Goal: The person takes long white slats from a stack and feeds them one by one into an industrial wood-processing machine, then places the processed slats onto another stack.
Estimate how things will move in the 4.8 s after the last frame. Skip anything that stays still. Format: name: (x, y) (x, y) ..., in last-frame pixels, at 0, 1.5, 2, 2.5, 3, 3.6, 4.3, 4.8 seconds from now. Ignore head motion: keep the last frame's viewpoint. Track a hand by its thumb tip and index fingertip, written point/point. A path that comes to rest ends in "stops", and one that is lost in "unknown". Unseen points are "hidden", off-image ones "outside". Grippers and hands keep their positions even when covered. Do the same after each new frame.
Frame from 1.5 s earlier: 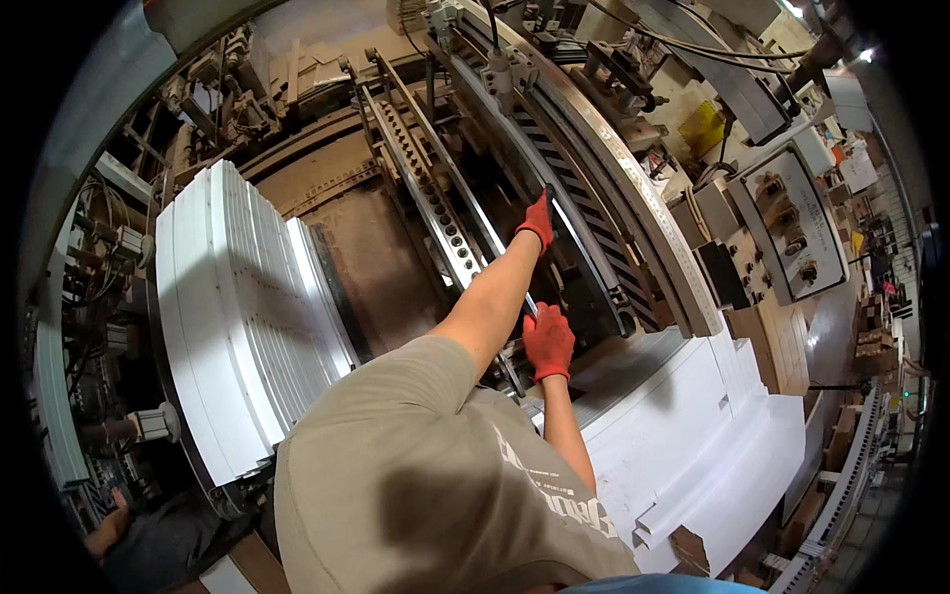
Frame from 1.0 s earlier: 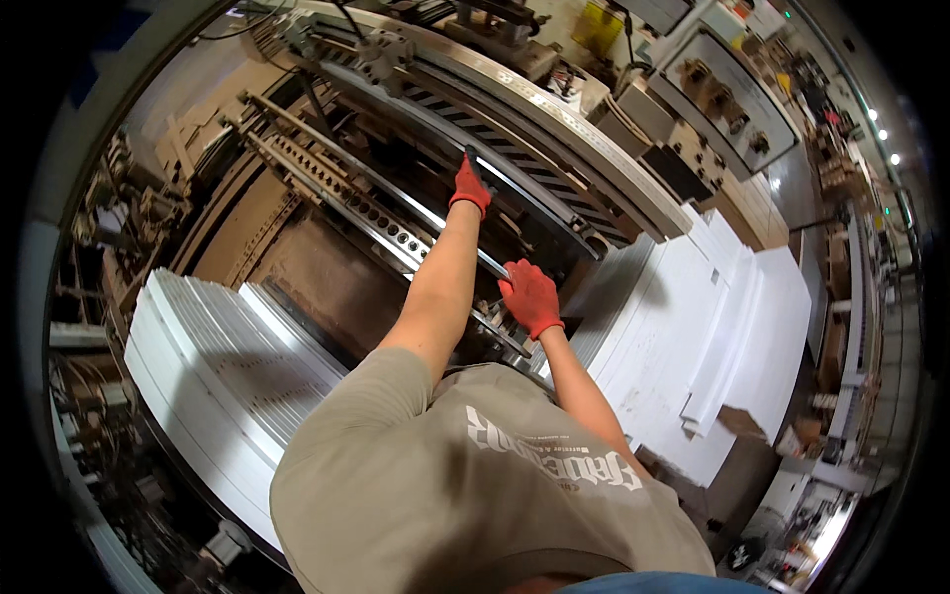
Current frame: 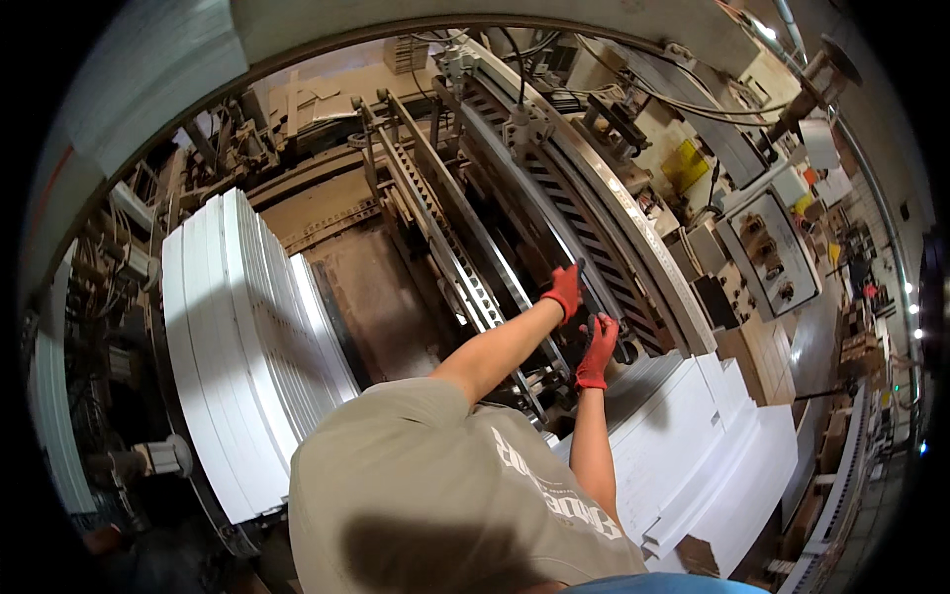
long white slat: (540, 205) (373, 267) (253, 296) (229, 344) hidden hidden hidden hidden
left hand: (578, 262)/(577, 274) (408, 387)/(376, 371) (318, 410)/(283, 400) (295, 429)/(263, 420) (371, 503)/(376, 500) (351, 504)/(367, 497) (390, 454)/(402, 446) (445, 450)/(453, 440)
right hand: (601, 321)/(603, 317) (552, 376)/(557, 363) (553, 378)/(559, 367) (558, 372)/(562, 364) (570, 439)/(569, 429) (534, 573)/(531, 567) outside (634, 545)/(639, 546)

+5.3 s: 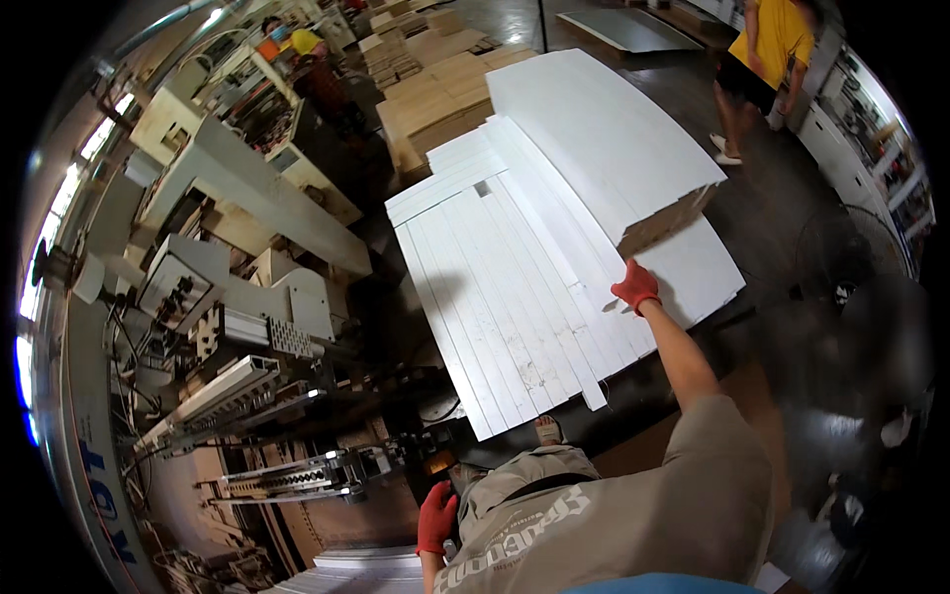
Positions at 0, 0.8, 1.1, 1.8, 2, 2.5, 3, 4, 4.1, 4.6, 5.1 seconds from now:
long white slat: (557, 226) (342, 220) (315, 384) (304, 425) (285, 452) (302, 445) (255, 411) (255, 388) (253, 389) (266, 395) (266, 395)
left hand: (455, 497)/(447, 483) (429, 356)/(414, 319) (336, 434)/(340, 391) (275, 469)/(265, 455) (240, 480)/(235, 483) (273, 452)/(280, 448) (254, 409)/(245, 415) (246, 398)/(247, 409) (254, 402)/(262, 405) (257, 404)/(268, 393) (256, 408)/(267, 399)
right hand: (613, 286)/(626, 269) (450, 436)/(457, 395) (371, 417)/(369, 375) (393, 338)/(379, 315) (438, 328)/(413, 311) (431, 377)/(437, 365) (340, 372)/(344, 367) (323, 372)/(320, 364) (318, 378)/(316, 370) (338, 456)/(327, 445) (338, 458)/(327, 448)

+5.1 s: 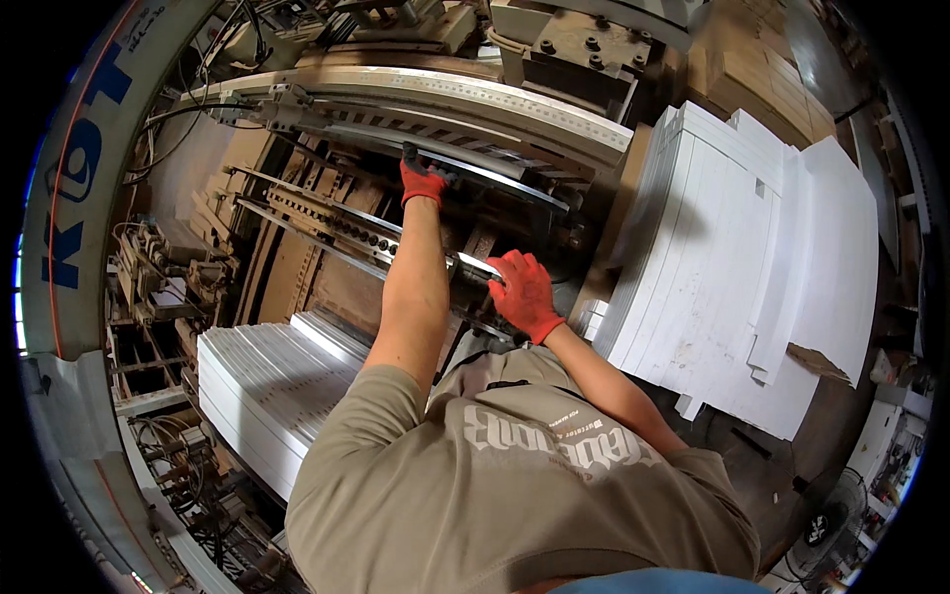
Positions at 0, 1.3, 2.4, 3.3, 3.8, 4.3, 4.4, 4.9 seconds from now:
long white slat: (425, 137) (425, 137) (385, 159) (329, 340) (350, 356) (365, 354) (369, 346) hidden
left hand: (405, 141)/(422, 140) (409, 139)/(429, 133) (444, 171)/(451, 177) (399, 368)/(381, 380) (418, 386)/(406, 395) (456, 409)/(449, 401) (461, 399)/(454, 390) (512, 345)/(511, 337)
right hand: (496, 283)/(493, 264) (499, 279)/(500, 262) (497, 265)/(496, 250) (513, 262)/(521, 253) (559, 255)/(549, 248) (514, 272)/(519, 260) (498, 276)/(513, 262) (585, 309)/(596, 298)

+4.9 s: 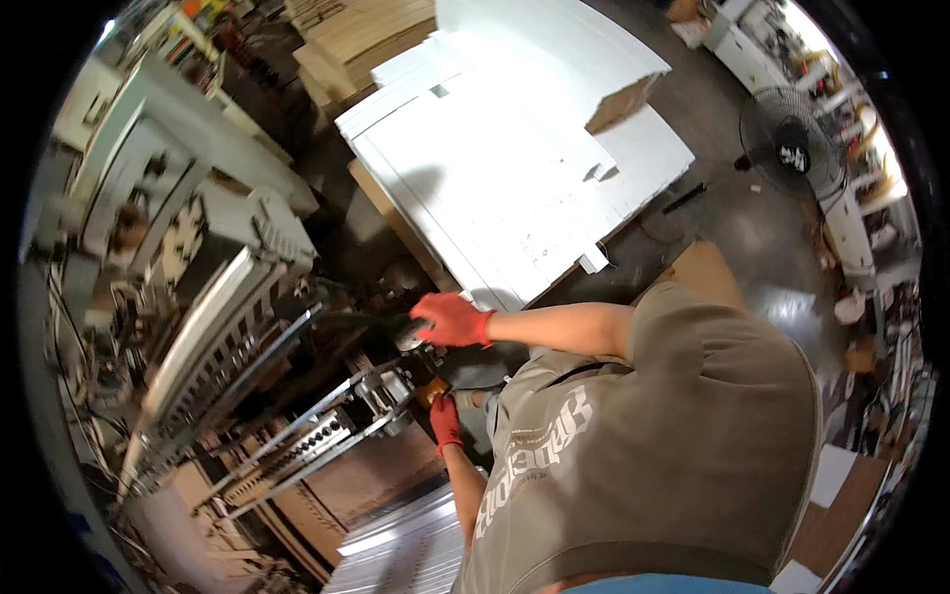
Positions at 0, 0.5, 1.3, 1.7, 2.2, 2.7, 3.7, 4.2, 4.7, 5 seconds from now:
long white slat: hidden hidden (487, 189) (468, 212) (459, 202) (448, 323) (259, 378) (229, 376) stops
long white slat: hidden hidden (511, 174) (494, 198) (487, 203) (453, 200) stops
left hand: (447, 399)/(441, 394) (473, 447)/(470, 445) (501, 210)/(504, 213) (497, 267)/(490, 270) (489, 303)/(464, 297) (379, 423)/(361, 421) (259, 401)/(255, 403) (219, 394)/(209, 410) (230, 374)/(223, 385) (229, 382)/(230, 387)
right hand: (417, 335)/(418, 317) (589, 166)/(578, 176) (523, 282)/(525, 281) (519, 338)/(523, 328) (524, 318)/(530, 315) (541, 181)/(522, 190) (356, 286)/(359, 279) (303, 295)/(309, 291) (307, 320)/(300, 307) (308, 330)/(294, 311)

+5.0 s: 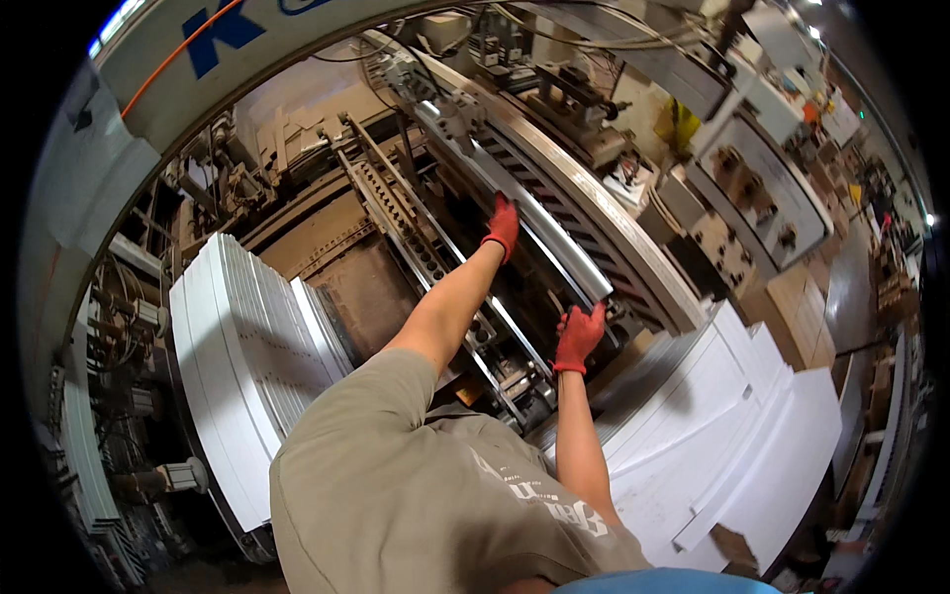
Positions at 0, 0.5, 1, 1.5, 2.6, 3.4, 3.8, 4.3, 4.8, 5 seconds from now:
long white slat: (520, 199) (525, 212) (525, 212) (525, 212) (525, 212) (481, 223) (422, 228) (349, 271) (324, 347) (325, 354)
left hand: (513, 203)/(502, 199) (517, 210)/(526, 218) (512, 210)/(521, 219) (522, 212)/(534, 224) (519, 214)/(531, 228) (511, 257)/(518, 254) (424, 277)/(434, 284) (360, 374)/(371, 347) (348, 402)/(356, 381) (350, 406)/(358, 386)
right hand: (574, 309)/(593, 295) (530, 347)/(540, 333) (520, 348)/(526, 341) (525, 348)/(530, 340) (532, 336)/(542, 327) (535, 362)/(541, 356) (532, 355)/(538, 346) (538, 346)/(541, 343) (541, 334)/(545, 336) (542, 331)/(546, 334)

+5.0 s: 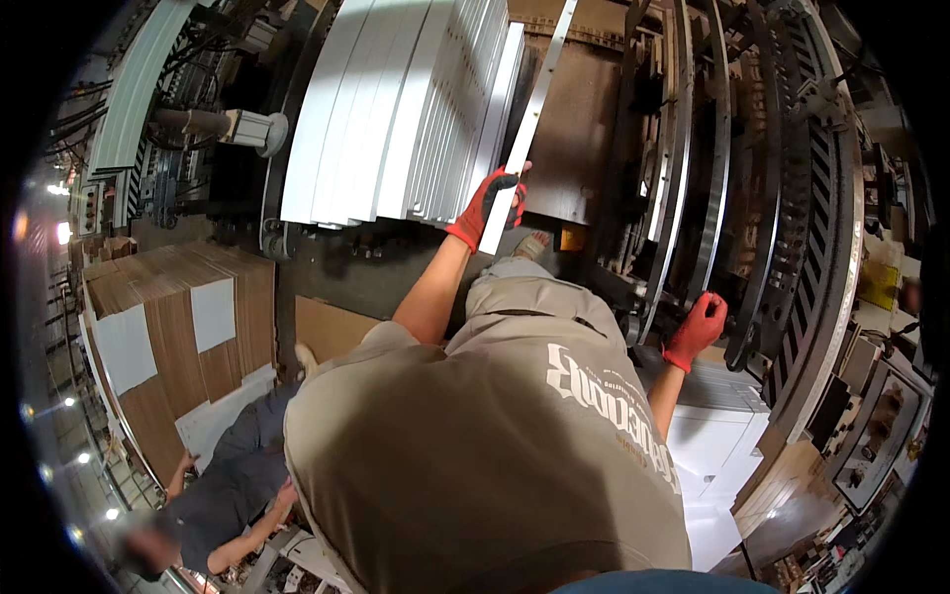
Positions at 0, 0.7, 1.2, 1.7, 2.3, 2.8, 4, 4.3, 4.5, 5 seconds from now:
long white slat: (531, 116) (516, 119) (496, 102) (530, 120) hidden hidden hidden hidden hidden hidden
long white slat: (683, 472) (683, 472) (683, 472) (683, 472) (633, 452) (672, 510) (730, 265) (766, 233) (783, 228) (793, 203)
left hand: (513, 180)/(531, 168) (522, 183)/(498, 166) (493, 191)/(474, 172) (572, 199)/(573, 172) (685, 154)/(686, 116) (699, 303)/(721, 300) (731, 135)/(723, 121) (763, 214)/(754, 196) (771, 196)/(766, 174) (771, 187)/(775, 155)
right hand: (710, 294)/(708, 297) (708, 296)/(706, 298) (710, 299)/(705, 303) (708, 308)/(708, 307) (581, 400)/(577, 426) (636, 450)/(639, 454) (662, 455)/(668, 443) (702, 410)/(704, 406) (723, 374)/(724, 378) (733, 328)/(732, 334)

